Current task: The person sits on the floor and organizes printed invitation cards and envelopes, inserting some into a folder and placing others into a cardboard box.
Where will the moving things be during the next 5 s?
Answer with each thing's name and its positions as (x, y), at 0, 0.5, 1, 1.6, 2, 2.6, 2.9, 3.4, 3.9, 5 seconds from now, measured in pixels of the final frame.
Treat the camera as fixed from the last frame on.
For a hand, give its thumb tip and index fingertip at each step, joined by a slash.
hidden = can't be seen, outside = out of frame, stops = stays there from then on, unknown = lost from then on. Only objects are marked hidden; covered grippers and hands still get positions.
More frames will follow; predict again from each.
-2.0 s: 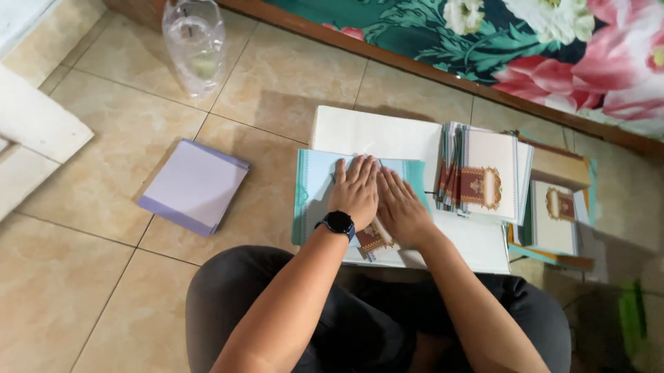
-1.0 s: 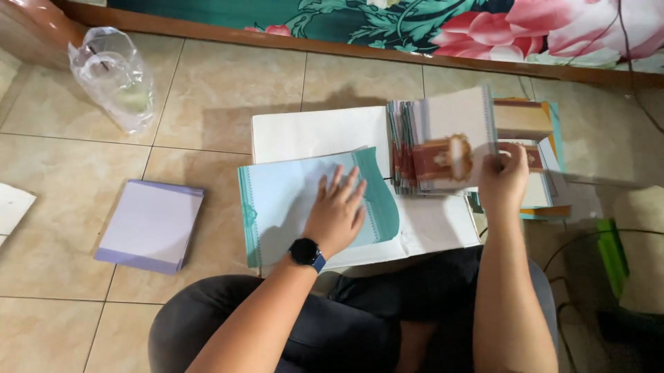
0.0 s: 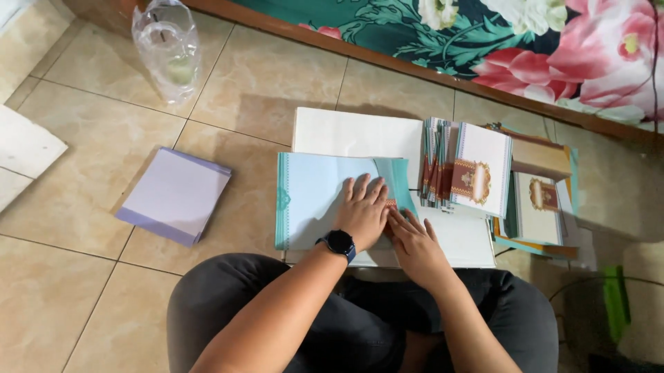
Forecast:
invitation card with maroon and gold emblem: (337, 202) (340, 202) (344, 204) (328, 208) (326, 208) (332, 208) (345, 215) (494, 174) (486, 172) (486, 172)
invitation card with maroon and gold emblem: hidden hidden hidden (378, 202) (378, 202) (378, 202) (378, 202) (378, 202) (359, 205) (330, 200)
left hand: (388, 209)/(386, 189) (383, 211)/(384, 186) (383, 209)/(387, 181) (364, 172)/(374, 153) (338, 176)/(339, 153) (340, 170)/(328, 150) (358, 168)/(362, 168) (404, 226)/(402, 196) (401, 231)/(402, 198) (393, 211)/(383, 183)
right hand: (395, 239)/(387, 218) (392, 224)/(392, 193) (389, 235)/(408, 218) (337, 246)/(329, 222) (350, 231)/(348, 200) (357, 263)/(362, 222) (372, 252)/(399, 210) (500, 199)/(528, 188) (406, 226)/(429, 204) (405, 253)/(402, 223)

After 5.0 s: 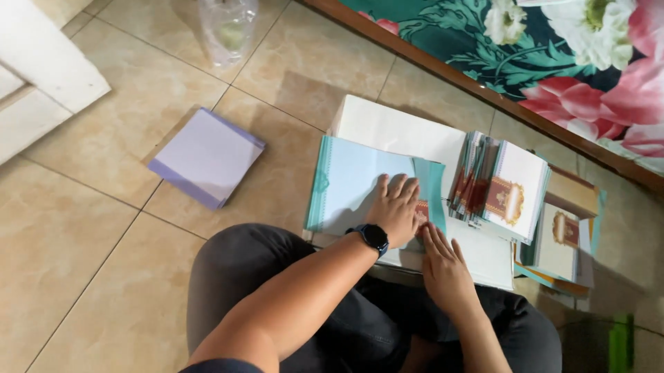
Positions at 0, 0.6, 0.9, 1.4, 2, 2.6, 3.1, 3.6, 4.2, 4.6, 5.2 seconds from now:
invitation card with maroon and gold emblem: (371, 191) (367, 196) (366, 192) (375, 198) (377, 200) (380, 201) (384, 195) (404, 209) (404, 209) (392, 212) (400, 214)
left hand: (419, 216)/(413, 187) (415, 202)/(413, 180) (410, 203)/(414, 185) (415, 210)/(417, 187) (414, 201)/(415, 195) (392, 180)/(397, 164) (368, 147)/(350, 148) (395, 139)/(387, 143) (374, 171)/(380, 145) (392, 188)/(394, 164) (387, 183)/(386, 158)
right hand: (426, 259)/(427, 229) (420, 216)/(425, 216) (419, 212)/(426, 217) (436, 212)/(439, 219) (436, 221)/(438, 210) (385, 234)/(380, 216) (368, 258)/(399, 206) (368, 255)/(404, 209) (376, 258)/(372, 214) (402, 224)/(407, 193) (406, 252)/(412, 248)

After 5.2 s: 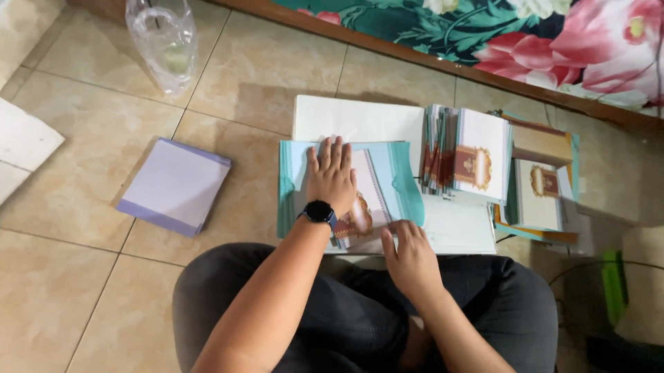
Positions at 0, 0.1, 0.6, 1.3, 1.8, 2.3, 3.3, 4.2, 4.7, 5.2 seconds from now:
invitation card with maroon and gold emblem: (358, 202) (359, 201) (419, 167) (471, 152) hidden hidden hidden hidden hidden hidden
stack of folded invitation cards: (467, 155) (467, 155) (467, 155) (465, 154) (473, 151) (506, 138) (432, 175) (433, 176) (410, 174) (417, 174)
left hand: (353, 170)/(348, 146) (354, 170)/(346, 145) (356, 154)/(342, 124) (395, 201)/(392, 182) (461, 151)/(433, 141) (479, 156)/(468, 119) (408, 187)/(401, 162) (405, 192)/(395, 153) (407, 183)/(374, 161) (399, 194)/(389, 184)
right hand: (382, 236)/(389, 230) (377, 229)/(403, 211) (452, 193)/(451, 185) (487, 166)/(498, 176) (481, 176)/(483, 176) (486, 183)/(496, 183) (423, 195)/(433, 177) (435, 192)/(447, 153) (410, 195)/(412, 184) (417, 196)/(439, 164)

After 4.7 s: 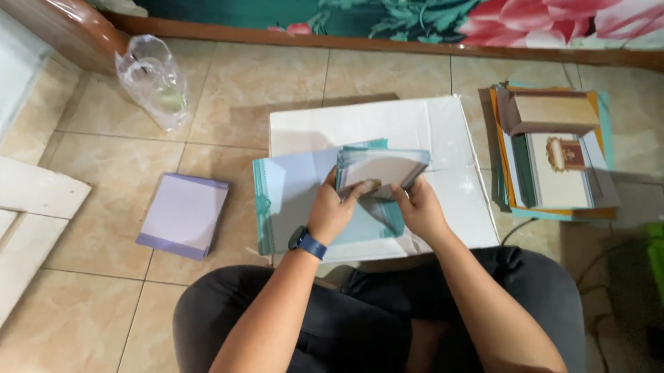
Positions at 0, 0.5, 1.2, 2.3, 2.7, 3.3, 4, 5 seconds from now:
stack of folded invitation cards: (381, 173) (377, 174) (554, 147) (616, 138) (561, 156) (550, 157) (584, 157) (552, 173)
left hand: (376, 183)/(348, 164) (375, 194)/(366, 185) (573, 173)/(532, 158) (601, 130)/(628, 91) (544, 160)/(519, 155) (564, 171)/(530, 160) (603, 218)/(616, 188) (292, 193)/(259, 182)
right hand: (393, 192)/(394, 180) (396, 193)/(414, 157) (602, 173)/(615, 146) (643, 162)/(662, 146) (587, 164)/(592, 157) (572, 162)/(579, 161) (628, 152)/(643, 135) (380, 212)/(401, 182)

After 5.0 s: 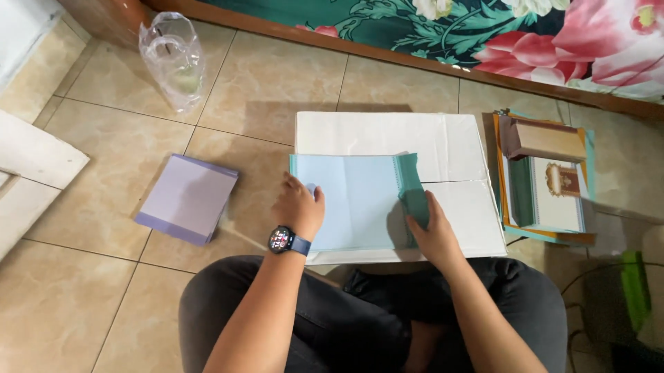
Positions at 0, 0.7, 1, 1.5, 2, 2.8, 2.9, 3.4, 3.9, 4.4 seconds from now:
invitation card with maroon and gold emblem: (355, 202) (346, 206) (343, 206) (342, 202) (342, 200) (339, 206) (337, 210) (335, 207) (335, 213) (310, 212)
left hand: (317, 190)/(285, 176) (382, 216)/(384, 196) (375, 209)/(379, 187) (376, 203)/(379, 186) (389, 213)/(379, 212) (330, 198)/(316, 185) (325, 193)/(318, 190) (332, 187)/(316, 164) (334, 182)/(317, 162) (313, 178)/(284, 148)
right hand: (407, 216)/(427, 191) (396, 223)/(391, 200) (386, 204)/(385, 175) (391, 222)/(402, 215) (398, 220)/(408, 207) (358, 247)/(359, 217) (358, 247)/(361, 215) (344, 193)/(353, 162) (370, 229)/(385, 209) (342, 224)/(342, 214)

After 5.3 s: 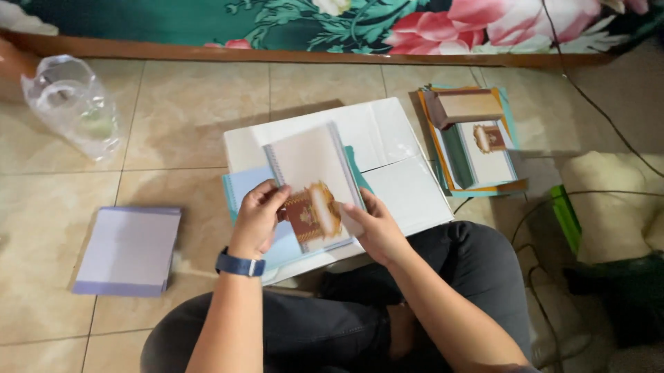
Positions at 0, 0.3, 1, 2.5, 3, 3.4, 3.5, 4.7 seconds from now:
invitation card with maroon and gold emblem: (314, 190) (387, 154) (482, 146) (380, 138) (381, 141) (380, 140) stops
left hand: (287, 187)/(288, 188) (356, 194)/(348, 176) (371, 218)/(360, 189) (363, 224)/(348, 191) (359, 222)/(347, 190) (357, 220)/(343, 189) (358, 219)/(341, 188) (351, 224)/(337, 191)
right hand: (347, 206)/(348, 194) (405, 189)/(409, 187) (485, 158)/(503, 179) (408, 150)/(417, 136) (363, 172)/(363, 152) (371, 176)/(364, 162) (369, 179)/(366, 170) (355, 202)/(362, 193)

